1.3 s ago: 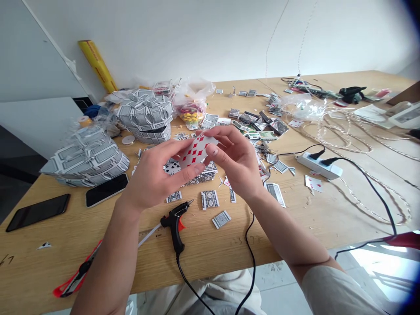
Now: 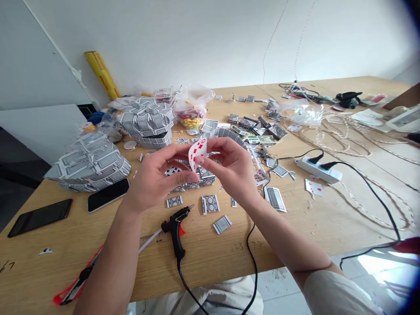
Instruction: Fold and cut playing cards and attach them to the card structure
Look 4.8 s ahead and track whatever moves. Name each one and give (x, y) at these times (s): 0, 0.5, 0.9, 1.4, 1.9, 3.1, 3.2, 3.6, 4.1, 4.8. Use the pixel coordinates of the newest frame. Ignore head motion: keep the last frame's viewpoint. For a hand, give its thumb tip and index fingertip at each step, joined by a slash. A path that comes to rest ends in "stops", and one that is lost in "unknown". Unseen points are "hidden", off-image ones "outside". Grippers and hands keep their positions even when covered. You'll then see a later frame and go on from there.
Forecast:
ten of diamonds playing card: (196, 155) (189, 159) (192, 161) (189, 168) (188, 171) (185, 176) (185, 176) (185, 177) (185, 172) (184, 170)
left hand: (203, 177)/(200, 150) (204, 172)/(195, 158) (202, 163)/(200, 155) (199, 162)/(198, 161) (201, 170)/(197, 165) (199, 178)/(192, 174) (199, 179)/(191, 175) (201, 181)/(189, 177) (202, 178)/(186, 172) (198, 172)/(186, 171)
right hand: (194, 159)/(204, 148) (193, 170)/(193, 149) (197, 163)/(199, 155) (195, 170)/(198, 157) (196, 176)/(198, 165) (195, 184)/(197, 171) (195, 184)/(197, 172) (195, 187)/(198, 166) (193, 176)/(203, 159) (192, 172)/(193, 174)

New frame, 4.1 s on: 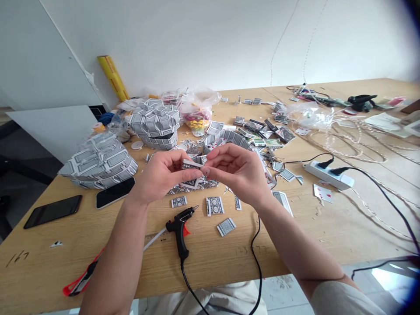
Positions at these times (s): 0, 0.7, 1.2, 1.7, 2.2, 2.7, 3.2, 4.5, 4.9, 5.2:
ten of diamonds playing card: (192, 172) (191, 171) (191, 170) (192, 171) (194, 170) (198, 164) (198, 167) (205, 163) (206, 162) (202, 162)
left hand: (208, 179)/(193, 172) (204, 173)/(192, 171) (202, 167)/(196, 167) (196, 160)/(190, 169) (194, 157)/(192, 167) (198, 159)/(192, 167) (199, 161)/(192, 171) (202, 160)/(197, 169) (201, 158)/(198, 167) (197, 156)/(193, 164)
right hand: (200, 176)/(210, 160) (199, 173)/(200, 174) (202, 168)/(201, 173) (204, 165)/(205, 173) (205, 164)/(207, 171) (208, 160)/(211, 167) (198, 168)/(217, 181) (206, 156)/(210, 166) (209, 155)/(211, 165) (205, 159)/(208, 166)

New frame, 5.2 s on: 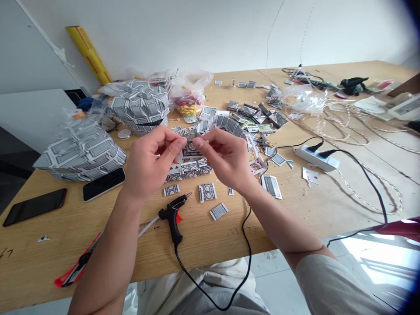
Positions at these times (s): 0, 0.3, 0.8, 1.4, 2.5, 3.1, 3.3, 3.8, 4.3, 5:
ten of diamonds playing card: (190, 146) (190, 146) (190, 144) (185, 145) (143, 122) (139, 121) (132, 118) (145, 129) (156, 139) (167, 145)
small folded patterned card piece: (171, 190) (171, 190) (171, 190) (171, 190) (171, 190) (166, 183) (165, 180) (189, 145) (188, 138) (190, 143)
left hand: (185, 141)/(181, 149) (186, 141)/(179, 151) (186, 137)/(181, 144) (184, 135)/(179, 134) (131, 108)/(136, 132) (127, 116)/(130, 128) (118, 112)/(124, 124) unknown
right hand: (193, 143)/(197, 151) (192, 141)/(196, 149) (195, 137)/(190, 146) (191, 149)/(185, 141) (172, 190)/(169, 195) (171, 192)/(165, 195) (165, 191)/(157, 184) (191, 138)/(185, 127) (189, 164)/(188, 122) (182, 164)/(190, 118)

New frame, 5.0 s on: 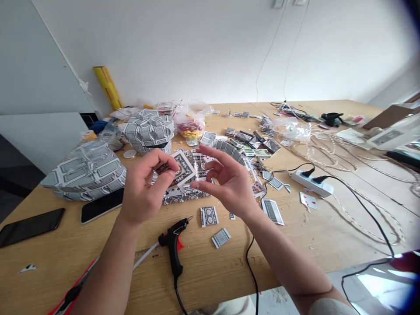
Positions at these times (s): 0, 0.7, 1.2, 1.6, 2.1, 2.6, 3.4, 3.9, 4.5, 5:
ten of diamonds playing card: (178, 171) (176, 168) (181, 173) (182, 172) (174, 163) (181, 166) (189, 168) (187, 169) (192, 171) (194, 174)
small folded patterned card piece: (196, 168) (204, 167) (197, 171) (193, 168) (199, 160) (200, 158) (201, 155) (200, 157) hidden hidden
left hand: (171, 169)/(176, 173) (171, 167)/(178, 172) (198, 171)/(191, 175) (187, 166)/(179, 178) (180, 160)/(177, 152) (188, 165)/(183, 156) (193, 172)/(185, 160) (191, 173)/(183, 161) (200, 177)/(191, 148) (201, 187)/(197, 158)
right hand: (191, 189)/(199, 149) (189, 184)/(199, 155) (200, 184)/(189, 158) (189, 183)/(190, 156) (203, 164)/(200, 150) (205, 162)/(203, 148) (205, 162)/(203, 151) (204, 163)/(200, 153) (205, 163)/(199, 152) (202, 167)/(196, 148)

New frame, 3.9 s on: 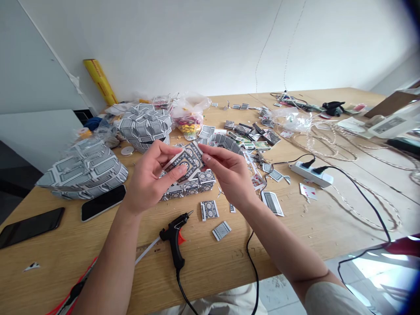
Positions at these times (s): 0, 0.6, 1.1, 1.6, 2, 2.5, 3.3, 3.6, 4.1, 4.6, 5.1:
ten of diamonds playing card: (184, 164) (189, 166) (191, 168) (187, 163) (187, 162) (189, 163) (190, 163) (191, 165) (191, 161) stops
left hand: (188, 167)/(180, 156) (197, 171)/(188, 142) (199, 181)/(193, 151) (195, 174)/(184, 146) (193, 175)/(183, 144) (194, 173)/(184, 148) (191, 170)/(184, 158) (192, 168)/(186, 161) (192, 167)/(188, 152) (191, 166)/(187, 157) (192, 165)/(189, 160)
right hand: (201, 157)/(197, 146) (202, 157)/(196, 146) (199, 161)/(192, 141) (195, 172)/(194, 147) (193, 177)/(192, 147) (193, 174)/(193, 149) (193, 173)/(194, 159) (195, 172)/(193, 165) (195, 170)/(193, 154) (195, 170)/(194, 156) (196, 170)/(196, 161)

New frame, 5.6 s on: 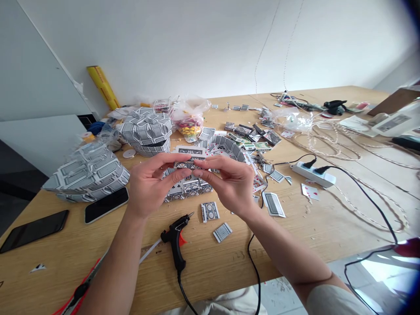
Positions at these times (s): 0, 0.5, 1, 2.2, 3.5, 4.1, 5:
ten of diamonds playing card: (188, 164) (190, 167) (195, 166) (203, 168) (202, 170) stops
left hand: (191, 169)/(188, 158) (187, 163)/(185, 156) (187, 158)/(190, 163) (196, 174)/(195, 169) (199, 172)/(197, 175) (196, 174)/(196, 175) (201, 176)/(197, 179)
right hand: (194, 172)/(193, 165) (206, 159)/(194, 149) (201, 164)/(192, 156) (197, 165)/(194, 161) (194, 167)/(195, 164) (195, 167)/(194, 160) (194, 168)/(193, 165)

